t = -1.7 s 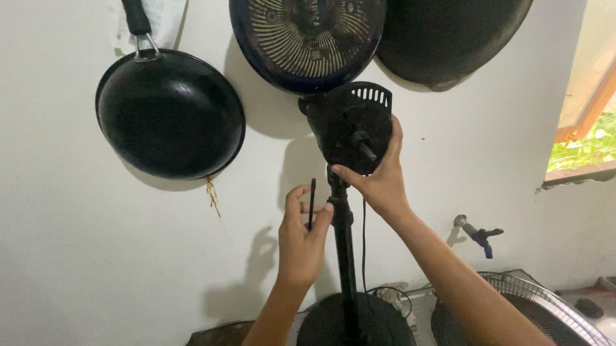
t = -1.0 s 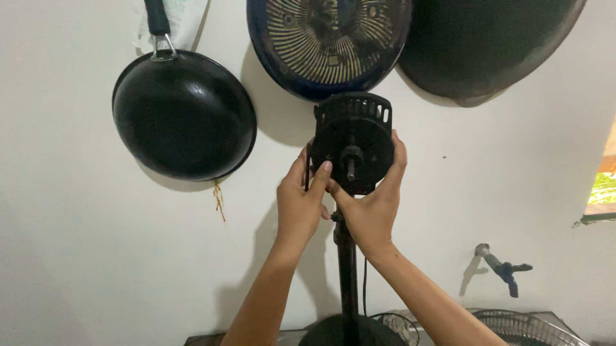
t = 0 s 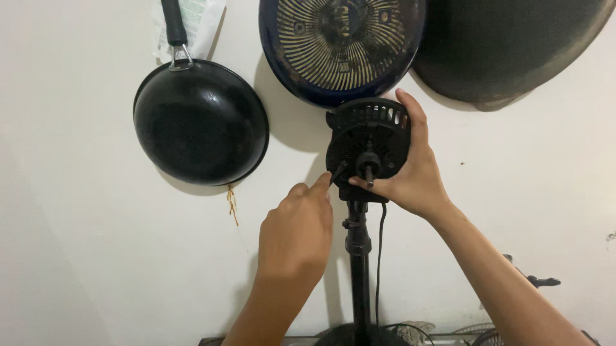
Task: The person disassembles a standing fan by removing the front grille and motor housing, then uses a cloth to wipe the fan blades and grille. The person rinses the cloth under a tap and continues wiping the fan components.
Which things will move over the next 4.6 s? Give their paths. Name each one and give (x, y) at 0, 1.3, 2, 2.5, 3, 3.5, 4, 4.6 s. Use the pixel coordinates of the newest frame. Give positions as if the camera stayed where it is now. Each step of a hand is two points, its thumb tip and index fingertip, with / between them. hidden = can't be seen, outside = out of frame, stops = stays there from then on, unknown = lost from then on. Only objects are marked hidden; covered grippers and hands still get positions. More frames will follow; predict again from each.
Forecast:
blue-handled screwdriver: (334, 177) (337, 179) (316, 230) (333, 230) (339, 233) (341, 237) (339, 252) (345, 285)
left hand: (324, 199)/(322, 174) (332, 194)/(331, 200) (339, 230)/(335, 222) (357, 231)/(342, 216) (363, 235)/(357, 227) (365, 237)/(358, 228) (363, 256)/(354, 242) (365, 286)/(361, 285)
right hand: (349, 186)/(400, 92) (355, 183)/(401, 101) (359, 215)/(380, 180) (351, 209)/(359, 196) (369, 207)/(377, 209) (372, 206)/(373, 196) (350, 240)/(354, 218) (343, 251)/(348, 240)

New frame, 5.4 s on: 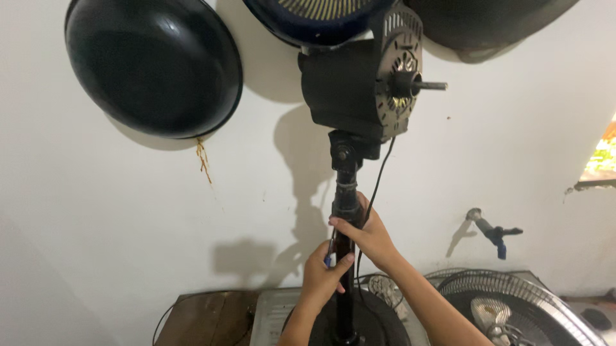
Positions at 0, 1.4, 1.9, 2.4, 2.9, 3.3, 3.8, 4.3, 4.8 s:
black standing fan: (346, 206) (348, 193) (354, 192) (352, 199) (348, 195) (343, 195) (338, 196) (335, 200) (326, 206)
blue-handled screwdriver: (330, 252) (291, 331) (268, 333) (267, 334) (268, 328) outside stops
left hand: (352, 254)/(344, 246) (296, 332)/(292, 321) outside/(262, 339) outside/(263, 336) (275, 344)/(263, 328) (340, 301)/(320, 273) (356, 302)/(335, 264) (355, 314)/(332, 279) (348, 343)/(322, 309)
right hand: (333, 222)/(339, 203) (334, 334)/(351, 299) (328, 321)/(349, 292) (333, 294)/(352, 259) (330, 298)/(350, 263) (337, 304)/(350, 268) (371, 280)/(356, 272) (384, 317)/(378, 308) (394, 306)/(397, 293)

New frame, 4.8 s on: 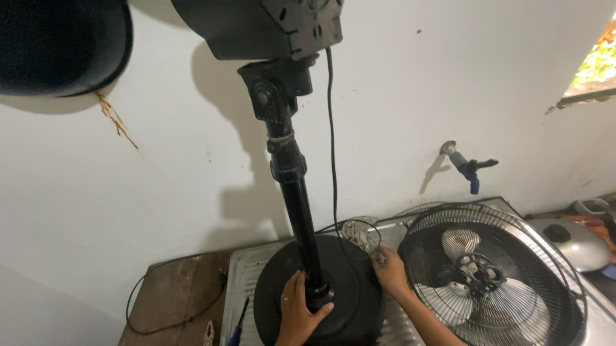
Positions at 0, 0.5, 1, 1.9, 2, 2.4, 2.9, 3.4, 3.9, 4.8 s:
black standing fan: (288, 166) (289, 170) (287, 165) (267, 168) (265, 167) (281, 165) stops
grey cloth: (360, 236) (360, 238) (370, 266) (386, 279) (389, 291) (418, 304) (412, 302) (392, 311) (404, 289) (404, 289)
black power cord: (335, 211) (335, 211) (335, 211) (335, 211) (335, 211) (316, 276) (419, 320) outside (468, 275) (372, 179)
left hand: (329, 303)/(301, 273) (326, 300)/(303, 274) (327, 263)/(320, 264) (306, 266)/(299, 268) (303, 264)/(294, 262) (330, 293)/(303, 281) (362, 263)/(373, 273) (396, 282)/(398, 289) (421, 250)/(422, 263) (260, 237)/(260, 228)
right hand: (376, 259)/(379, 246) (366, 250)/(374, 243) (390, 261)/(382, 265) (404, 260)/(396, 265) (397, 267)/(390, 275) (401, 276)/(411, 276) (401, 279)/(412, 278) (382, 310)/(393, 307) (401, 238)/(393, 232) (354, 162)/(345, 178)

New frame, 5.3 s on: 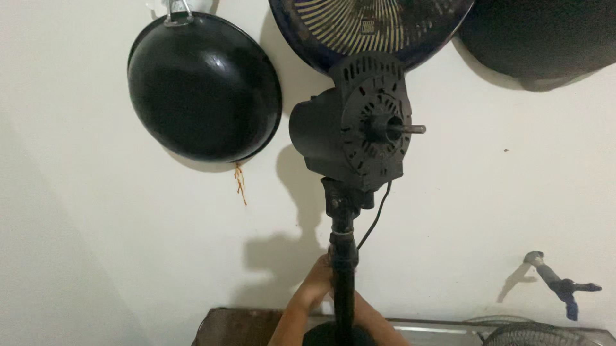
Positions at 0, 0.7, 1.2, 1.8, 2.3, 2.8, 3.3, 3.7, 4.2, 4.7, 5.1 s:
black power cord: (371, 229) (211, 231) (182, 227) (210, 292) (200, 257) (231, 280) (205, 300) (159, 260) (215, 293) (251, 327) (265, 338)
left hand: (348, 265)/(350, 268) (189, 243)/(185, 256) (158, 250)/(162, 267) (184, 303)/(183, 323) (180, 265)/(186, 272) (217, 311)/(227, 293) (189, 325)/(184, 321) (127, 286)/(121, 283) (187, 320)/(191, 313) (209, 320)/(206, 321) (334, 298)/(323, 262)
right hand: (329, 298)/(329, 294) (363, 219)/(354, 212) (286, 324)/(284, 303) (281, 330)/(282, 325) (242, 273)/(244, 271) (226, 314)/(217, 308) outside/(288, 336) outside/(308, 337) (292, 344)/(290, 327) outside/(277, 334) outside/(342, 345)

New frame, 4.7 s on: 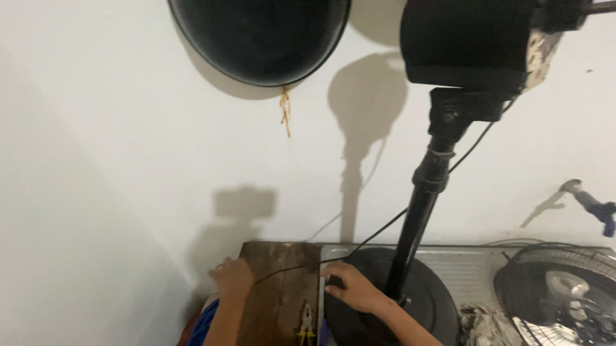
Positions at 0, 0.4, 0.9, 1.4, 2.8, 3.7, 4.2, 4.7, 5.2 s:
black standing fan: (430, 177) (430, 177) (414, 196) (413, 190) (349, 182) stops
grey cloth: (483, 327) (483, 327) (483, 327) hidden (466, 338) outside (606, 327) (589, 307) (588, 295)
black power cord: (284, 270) (304, 279) (304, 279) (304, 279) hidden hidden hidden hidden hidden
left hand: (242, 266)/(238, 267) (397, 240)/(379, 205) (416, 214)/(399, 198) (411, 223)/(406, 210) (461, 342)/(461, 320) (564, 297)/(585, 303) (569, 317)/(563, 308) (567, 289)/(556, 290) (549, 268)/(538, 265)
right hand: (325, 288)/(321, 276) (404, 285)/(400, 284) (445, 181)/(447, 155) (483, 194)/(469, 173) outside outside/(591, 323) outside outside outside

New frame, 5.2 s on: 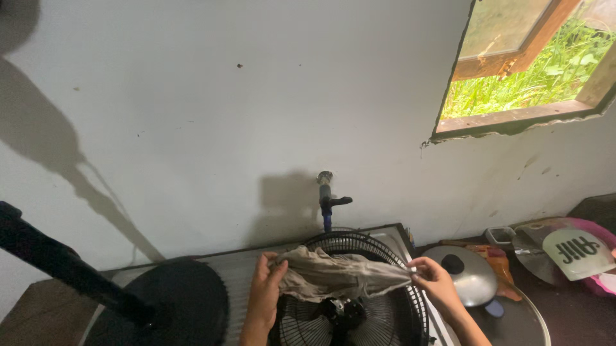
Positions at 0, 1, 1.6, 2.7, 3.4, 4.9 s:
grey cloth: (337, 275) (330, 294) (323, 280) (324, 285) (336, 270) (327, 281)
left hand: (285, 260)/(283, 258) (315, 273)/(316, 264) (268, 272)/(260, 264) (265, 276)/(261, 263) (259, 282)/(256, 260) (288, 253)/(294, 257)
right hand: (411, 277)/(407, 266) (355, 285)/(357, 272) (383, 243)/(383, 248) (388, 275)/(388, 236) (407, 255)/(394, 241) (335, 258)/(342, 262)

